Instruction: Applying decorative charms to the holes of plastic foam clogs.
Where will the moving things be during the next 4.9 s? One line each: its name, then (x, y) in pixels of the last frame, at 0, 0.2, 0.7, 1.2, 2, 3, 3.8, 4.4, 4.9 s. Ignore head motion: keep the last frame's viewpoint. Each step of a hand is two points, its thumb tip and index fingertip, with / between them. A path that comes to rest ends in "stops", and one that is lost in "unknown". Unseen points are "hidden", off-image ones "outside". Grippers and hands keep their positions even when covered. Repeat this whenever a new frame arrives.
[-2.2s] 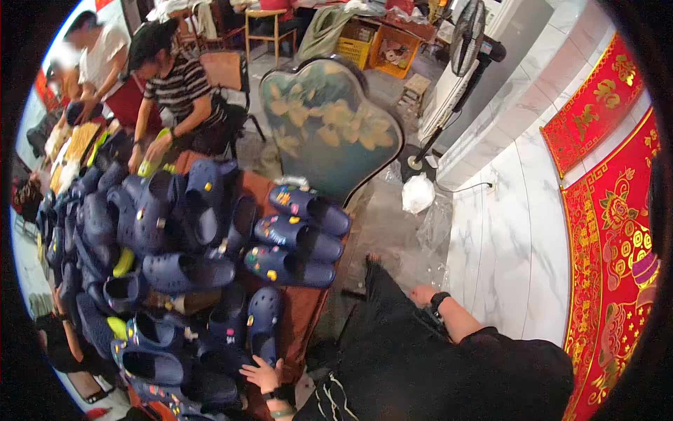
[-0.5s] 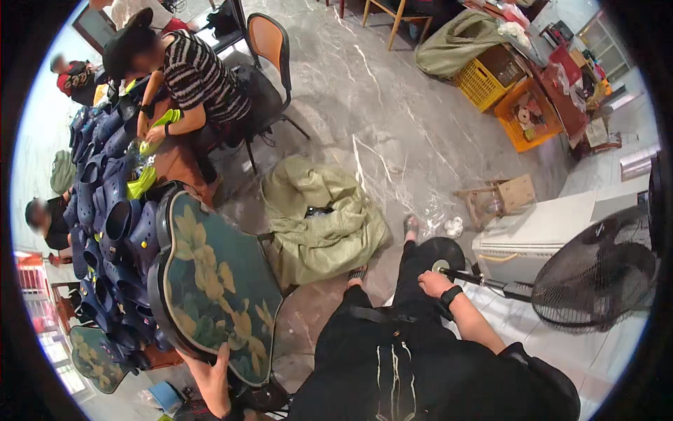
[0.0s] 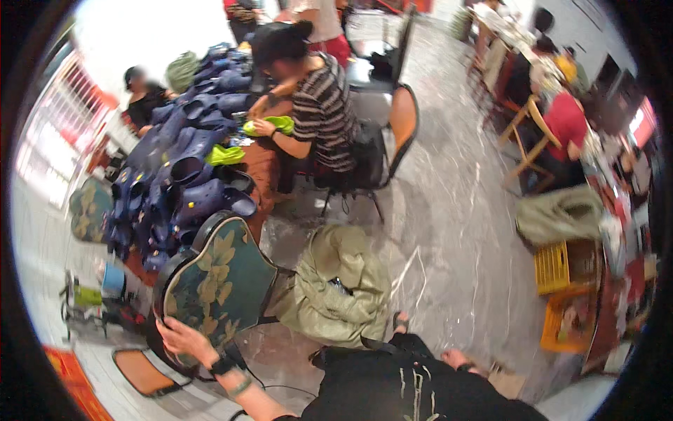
handful of colorful shoe charms: hidden hidden (238, 132) (238, 132) (238, 132) (238, 132) (227, 130) (229, 122) (229, 120)
left hand: (170, 319)/(157, 318) (158, 325)/(152, 328) (147, 335)/(143, 337) (155, 367)/(149, 371) (274, 308)/(274, 310) (257, 179)/(253, 185) (245, 154)/(238, 163) (239, 148)/(242, 155) (238, 145)/(241, 148)
right hand: (442, 355)/(441, 355) (468, 342)/(468, 342) (473, 258)/(472, 257) (411, 156)/(407, 154) (294, 151)/(294, 150) (262, 153)/(263, 151) (243, 149)/(240, 131) (247, 146)/(239, 132) (231, 139)/(235, 126)

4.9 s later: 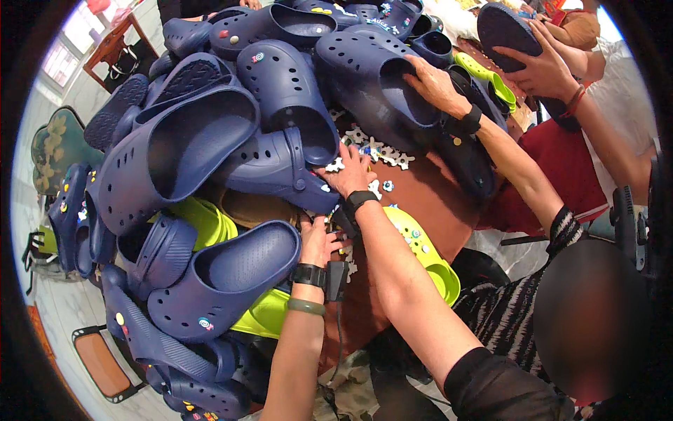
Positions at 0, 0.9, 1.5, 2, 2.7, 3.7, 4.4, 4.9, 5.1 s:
handful of colorful shoe charms: (332, 202) (325, 205) (323, 243) (301, 346) outside hidden hidden hidden hidden
left hand: (316, 213)/(319, 212) (325, 202)/(304, 203) (313, 223)/(319, 222) (322, 244)/(329, 232) (285, 293)/(292, 264) outside unknown
right hand: (309, 178)/(333, 145) (318, 198)/(324, 187) (325, 223)/(325, 214) (338, 238)/(336, 220) (314, 240)/(304, 223) outside outside outside outside

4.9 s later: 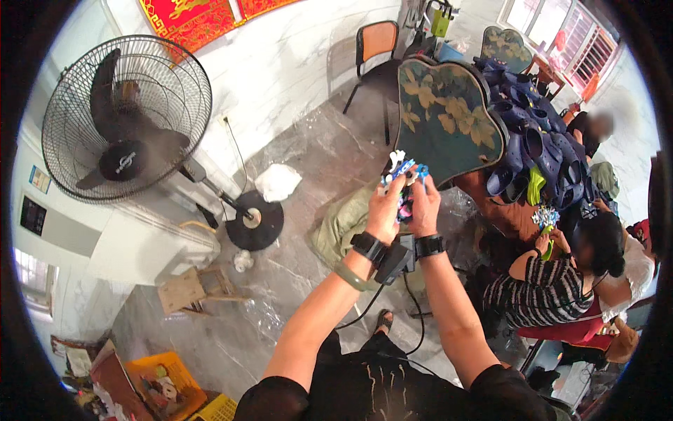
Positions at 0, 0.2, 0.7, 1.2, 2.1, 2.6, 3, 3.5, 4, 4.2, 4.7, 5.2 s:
handful of colorful shoe charms: (405, 181) (380, 169) (368, 114) (367, 80) (344, 45) (402, 43) (453, 65) (483, 89) (482, 108) (480, 114) (471, 120) (471, 119)
left hand: (399, 175)/(405, 172) (373, 161)/(381, 162) (362, 105)/(370, 108) (361, 75)/(368, 79) (338, 37)/(345, 43) (400, 36)/(406, 42) (452, 59)/(456, 66) (483, 82)/(486, 89) (484, 103)/(485, 110) (481, 112)/(480, 119) (475, 115)/(476, 121) (467, 98)/(463, 98)
right hand: (413, 178)/(408, 172) (389, 166)/(385, 160) (376, 113)/(374, 107) (372, 77)/(371, 73) (347, 44)/(347, 43) (406, 42)/(408, 42) (456, 67)/(459, 66) (486, 91)/(488, 92) (486, 109)/(487, 113) (481, 115)/(483, 119) (471, 124)/(471, 134) (466, 129)/(467, 136)

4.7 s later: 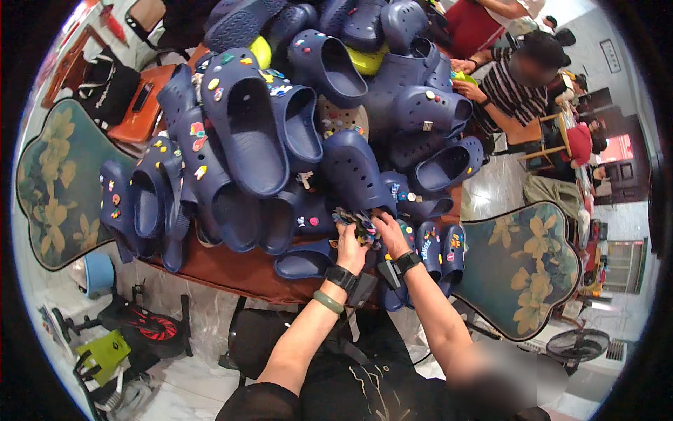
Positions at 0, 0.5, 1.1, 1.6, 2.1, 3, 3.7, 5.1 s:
plain navy clog: (355, 172) (355, 172) (361, 171) (389, 139) (394, 177) stops
left hand: (352, 224)/(351, 216) (339, 255)/(336, 262) (293, 328)/(282, 321) (278, 270)/(292, 280) (272, 243)/(276, 249) (298, 311)/(295, 307) (321, 296)/(307, 291) (316, 289)/(307, 284)
right hand: (371, 223)/(372, 213) (391, 229)/(393, 221) (385, 196)/(393, 178) (390, 171)/(402, 163) (353, 333)/(351, 325) (327, 351)/(337, 348) (323, 326)/(325, 322) (364, 232)/(360, 225)

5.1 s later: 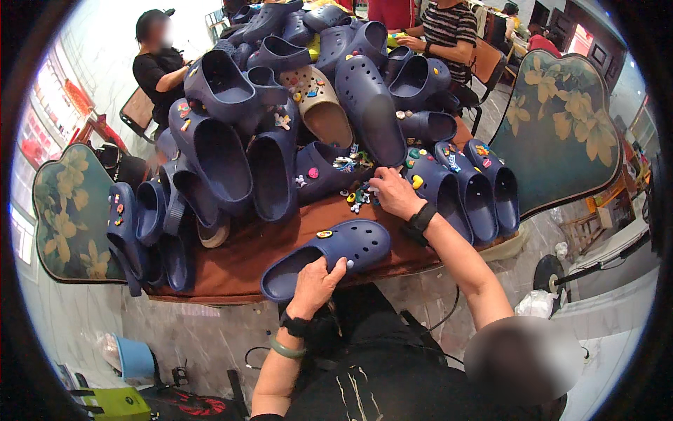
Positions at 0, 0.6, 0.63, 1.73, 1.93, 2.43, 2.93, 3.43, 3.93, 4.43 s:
dark green charm: hidden (370, 193) (368, 194) (354, 224) (354, 223) stops
small pale blue and white charm: hidden hidden hidden hidden hidden hidden (369, 200) (373, 214) (359, 249) (358, 250)
left hand: (346, 262)/(335, 267) (353, 260)/(348, 257) (352, 259)/(347, 256) (355, 257)/(345, 264) (354, 257)/(346, 265) (352, 254)/(347, 267) (346, 253)/(344, 264) (347, 253)/(347, 256) (356, 257)/(351, 255) (358, 265)/(350, 263)
right hand: (380, 191)/(371, 184) (373, 200)/(372, 193) (371, 201)/(370, 194) (362, 232)/(355, 226) (361, 229)/(356, 222) (368, 213)/(370, 211) (377, 205)/(371, 197) (376, 211)/(375, 209) (361, 249)/(363, 247) (358, 251)/(363, 243)

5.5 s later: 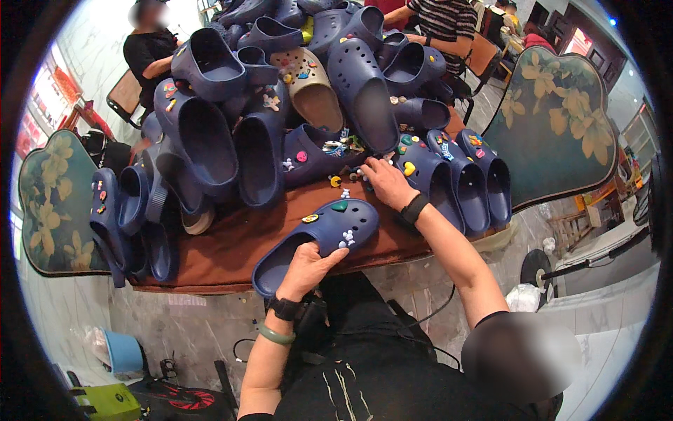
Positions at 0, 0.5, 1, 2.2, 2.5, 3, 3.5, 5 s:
dark green charm: (339, 206) (338, 205) (325, 203) (320, 209) (320, 207) (323, 203) stops
long white and blue charm: hidden (368, 165) (353, 207) (346, 211) (344, 208) (350, 205) (347, 203) (353, 204)
left hand: (346, 251)/(340, 246) (344, 247)/(317, 235) (342, 254)/(327, 229) (342, 265)/(330, 235) (341, 264)/(328, 236) (341, 255)/(328, 230) (341, 255)/(329, 229) (348, 252)/(337, 228)
right hand: (373, 180)/(364, 168) (382, 175)/(371, 165) (363, 214)/(363, 200) (361, 219)/(353, 208) (368, 228)/(354, 215) (371, 212)/(355, 203) (358, 207)/(354, 200) (367, 199)/(365, 194)

